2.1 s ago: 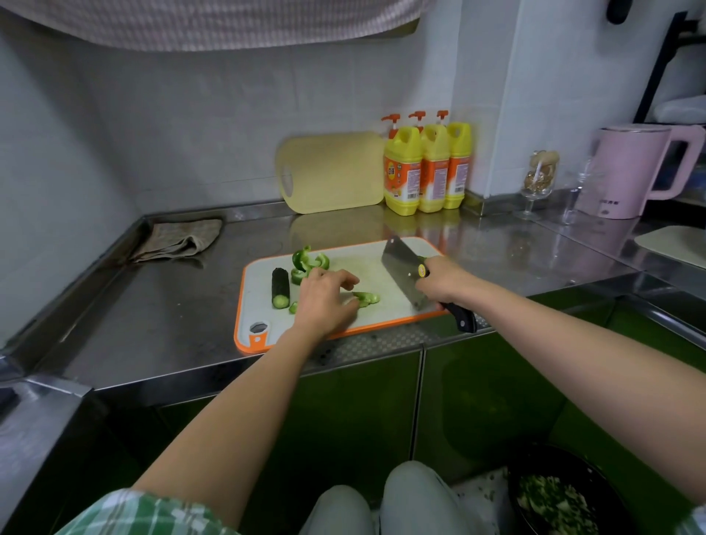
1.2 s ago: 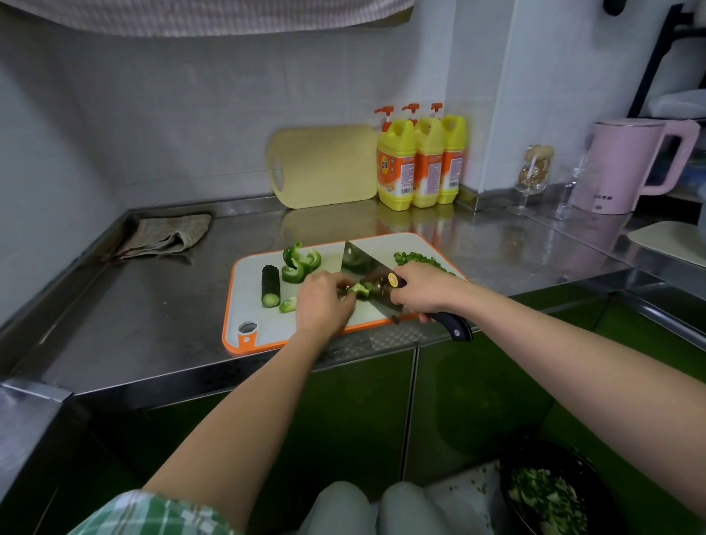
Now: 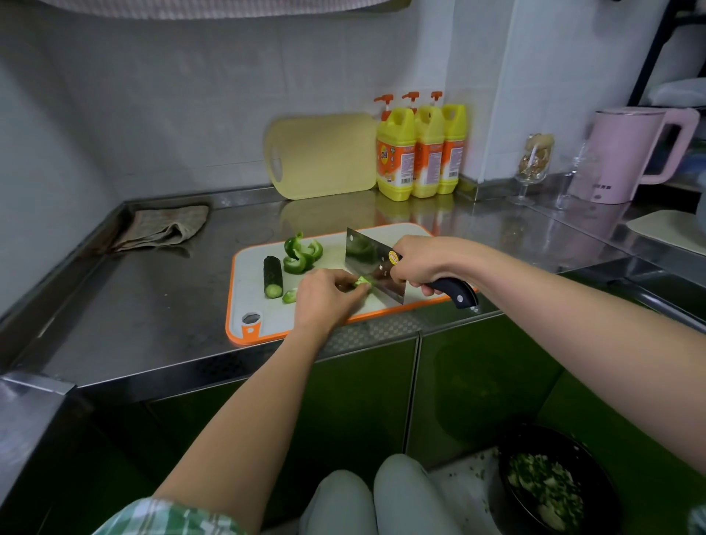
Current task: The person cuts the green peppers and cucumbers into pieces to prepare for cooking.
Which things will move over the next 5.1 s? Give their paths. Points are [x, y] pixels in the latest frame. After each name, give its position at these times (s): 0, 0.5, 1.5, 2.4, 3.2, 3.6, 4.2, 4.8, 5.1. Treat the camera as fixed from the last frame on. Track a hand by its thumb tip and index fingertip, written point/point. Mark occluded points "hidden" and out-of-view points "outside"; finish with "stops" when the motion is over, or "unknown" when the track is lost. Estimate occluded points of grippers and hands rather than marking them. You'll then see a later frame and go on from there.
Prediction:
left hand: [368, 280]/[358, 279] [366, 286]/[359, 282] [370, 286]/[358, 284] [370, 287]/[357, 283] [370, 289]/[355, 289] [365, 284]/[351, 276] [352, 282]/[351, 281] [365, 281]/[355, 277] [364, 281]/[355, 277]
right hand: [404, 271]/[403, 276] [395, 274]/[394, 279] [402, 267]/[400, 271] [391, 264]/[391, 269] [401, 277]/[400, 281] stops

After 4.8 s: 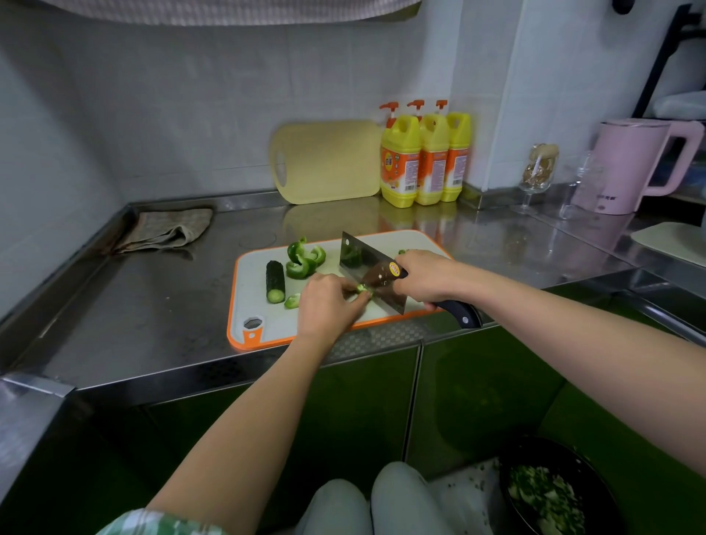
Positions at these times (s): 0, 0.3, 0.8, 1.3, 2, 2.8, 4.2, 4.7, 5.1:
cleaver with black handle: [385, 272] [382, 271] [374, 270] [368, 271] [413, 240] [410, 254] [424, 245] [421, 246] [409, 262]
bunch of green pepper strips: [361, 289] [361, 290] [359, 289] [363, 291] [370, 289] [369, 288] [390, 292] [391, 287] [368, 295]
left hand: [368, 287]/[358, 284] [367, 287]/[357, 283] [366, 291]/[359, 287] [367, 292]/[360, 291] [356, 297]/[379, 274] [372, 285]/[361, 282] [392, 291]/[397, 285] [394, 284]/[391, 281] [372, 279]/[367, 280]
right hand: [403, 281]/[405, 285] [402, 280]/[400, 281] [395, 279]/[394, 282] [379, 284]/[383, 290] [419, 253]/[416, 254] [417, 268]/[421, 271] [434, 259]/[431, 261] [429, 260]/[425, 263] [418, 275]/[419, 278]

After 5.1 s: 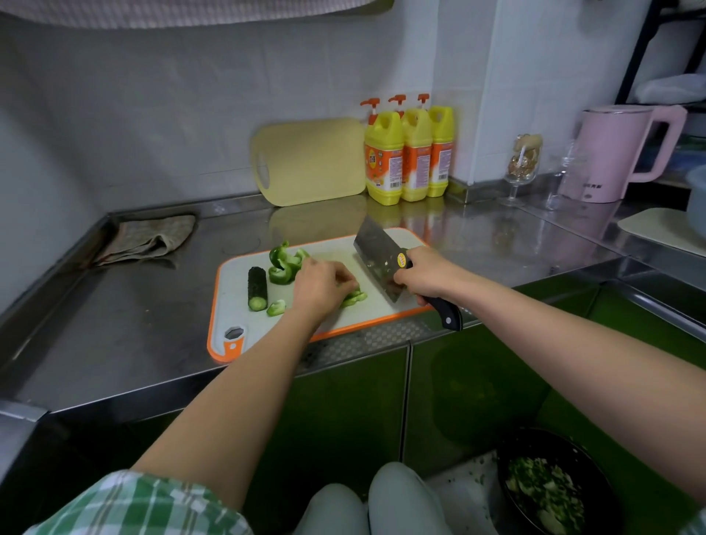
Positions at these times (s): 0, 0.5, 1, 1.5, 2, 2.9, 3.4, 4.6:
cleaver with black handle: [392, 263] [382, 264] [364, 272] [369, 271] [366, 264] [366, 271] [355, 264] [360, 267]
left hand: [356, 281]/[352, 282] [356, 296]/[345, 283] [355, 296]/[346, 284] [355, 295]/[347, 283] [354, 296]/[346, 283] [354, 297]/[346, 286] [354, 298]/[345, 286] [352, 290]/[346, 290]
right hand: [402, 276]/[402, 279] [397, 274]/[398, 276] [385, 290]/[383, 292] [390, 278]/[389, 284] [382, 273]/[382, 278] [387, 280]/[385, 284] [368, 275]/[370, 281] [372, 280]/[374, 286]

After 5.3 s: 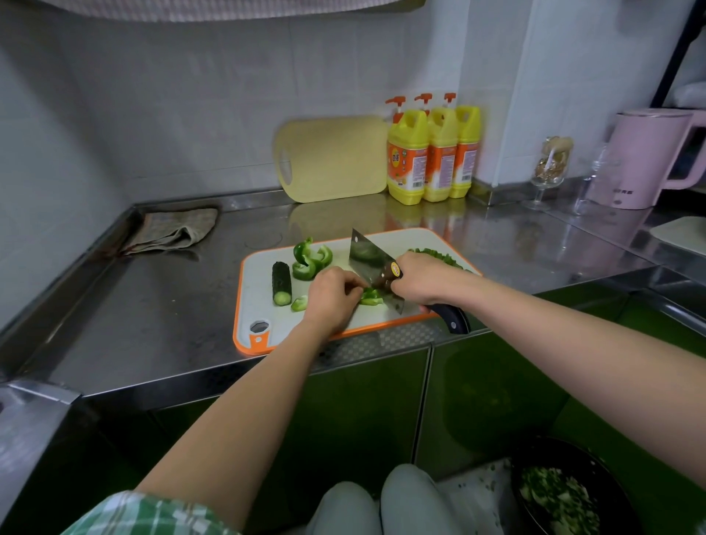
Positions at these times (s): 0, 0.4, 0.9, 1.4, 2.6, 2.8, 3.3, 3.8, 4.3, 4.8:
cleaver with black handle: [385, 268] [380, 264] [384, 273] [383, 264] [386, 262] [381, 274] [380, 262] [372, 274] [374, 269] [376, 266]
bunch of green pepper strips: [370, 297] [370, 293] [371, 297] [371, 295] [363, 292] [365, 297] [363, 297] [355, 297] stops
left hand: [358, 285]/[365, 283] [377, 295]/[366, 287] [373, 295]/[368, 290] [371, 297]/[368, 291] [362, 291]/[359, 287] [362, 291]/[359, 288] [359, 292]/[356, 291] [358, 292]/[354, 292] [355, 295]/[350, 300] [360, 294]/[357, 294]
right hand: [406, 284]/[405, 293] [395, 276]/[393, 280] [404, 287]/[402, 295] [395, 277]/[396, 283] [399, 273]/[400, 277] [399, 284]/[398, 293] [392, 275]/[393, 281] [388, 290]/[388, 298] [390, 281]/[389, 288] [392, 281]/[391, 284]

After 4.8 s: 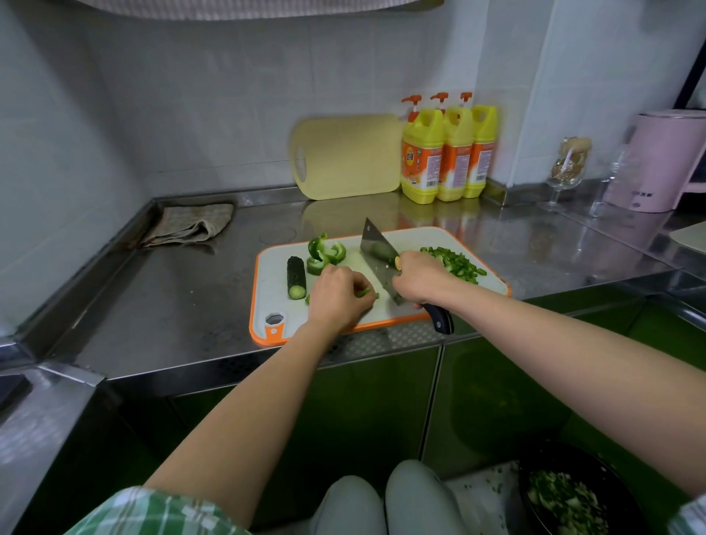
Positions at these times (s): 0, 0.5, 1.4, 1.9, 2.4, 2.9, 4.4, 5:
cleaver with black handle: [390, 263] [395, 264] [389, 267] [385, 268] [392, 272] [394, 267] [451, 266] [395, 259]
left hand: [373, 290]/[370, 290] [371, 298]/[369, 295] [365, 289]/[364, 288] [371, 291]/[368, 288] [376, 290]/[371, 286] [381, 288]/[380, 280] [334, 283]/[344, 274] [391, 261]/[405, 258]
right hand: [406, 277]/[404, 281] [409, 278]/[410, 284] [404, 280]/[404, 287] [402, 285]/[401, 290] [406, 283]/[406, 286] [412, 280]/[411, 287] [461, 275]/[459, 275] [409, 256]/[406, 269]

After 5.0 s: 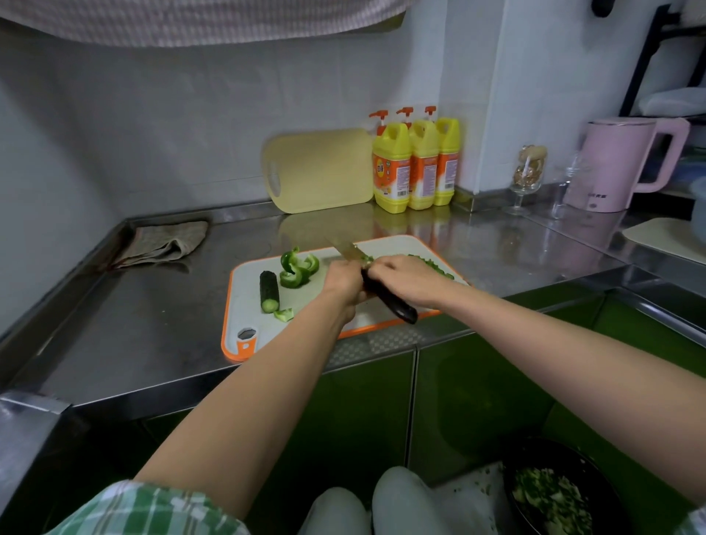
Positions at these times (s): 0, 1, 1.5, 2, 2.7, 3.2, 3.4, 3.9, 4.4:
cleaver with black handle: [363, 268] [366, 267] [365, 269] [352, 261] [368, 277] [366, 276] [368, 275] [373, 274] [380, 278]
small pale green pepper piece: [284, 314] [284, 314] [284, 314] [284, 314] [316, 309] [338, 305] [347, 304] [357, 300] [359, 294]
left hand: [360, 270]/[373, 267] [352, 268]/[356, 274] [351, 271]/[357, 278] [344, 266]/[355, 270] [285, 305]/[288, 296] [347, 300]/[338, 289] [356, 306]/[346, 286] [344, 296]/[349, 284] [351, 297]/[353, 281]
right hand: [376, 265]/[374, 278] [392, 262]/[401, 252] [384, 249]/[393, 239] [354, 269]/[357, 264] [372, 290]/[379, 306] [386, 300]/[386, 302] [387, 298]/[388, 301] [388, 292]/[390, 298] [395, 290]/[398, 301]

